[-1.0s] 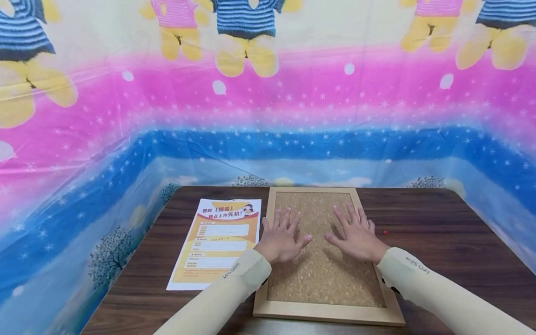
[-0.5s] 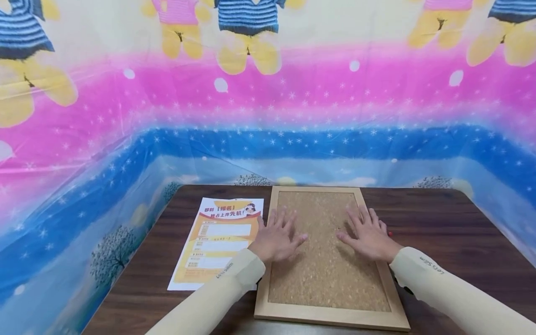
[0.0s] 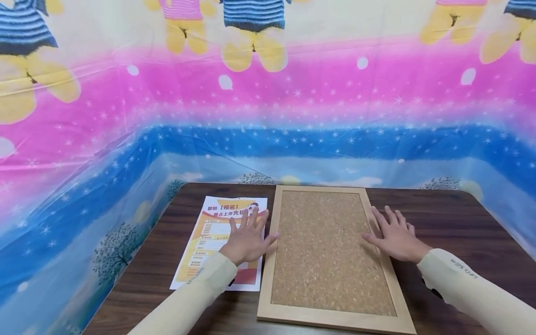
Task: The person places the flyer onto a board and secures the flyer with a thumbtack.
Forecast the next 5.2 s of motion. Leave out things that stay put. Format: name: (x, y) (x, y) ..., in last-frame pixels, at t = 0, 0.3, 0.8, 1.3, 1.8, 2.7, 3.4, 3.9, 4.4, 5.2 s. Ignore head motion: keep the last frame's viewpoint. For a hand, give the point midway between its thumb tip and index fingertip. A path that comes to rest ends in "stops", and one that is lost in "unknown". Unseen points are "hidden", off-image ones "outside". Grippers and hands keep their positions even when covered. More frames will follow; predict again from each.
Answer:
orange and white flyer: (221, 241) (221, 241) (221, 241) (221, 241) (224, 241) (226, 237) (221, 218) (246, 222) (277, 228) (315, 238)
red thumbtack: (397, 236) (397, 236) (397, 236) (397, 236) (394, 233) (394, 228) (391, 217) stops
left hand: (269, 219) (251, 218) (223, 219) (197, 230) (195, 243) (186, 231) (183, 218) (207, 217) (236, 218) (268, 225)
right hand: (360, 218) (370, 221) (381, 225) (387, 228) (383, 230) (382, 226) (380, 216) stops

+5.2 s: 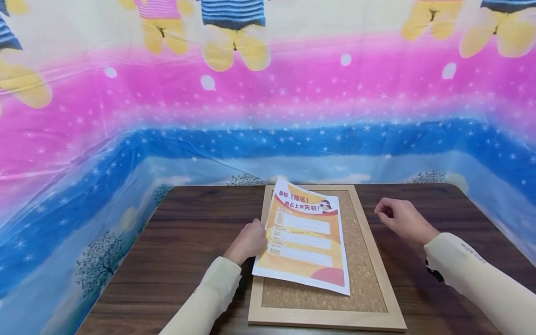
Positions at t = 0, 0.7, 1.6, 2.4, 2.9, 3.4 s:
orange and white flyer: (305, 237) (317, 241) stops
red thumbtack: (377, 213) (341, 198) (324, 196) (322, 196) (322, 197) hidden
left hand: (257, 227) (272, 238) stops
right hand: (366, 213) (332, 197) (316, 195) stops

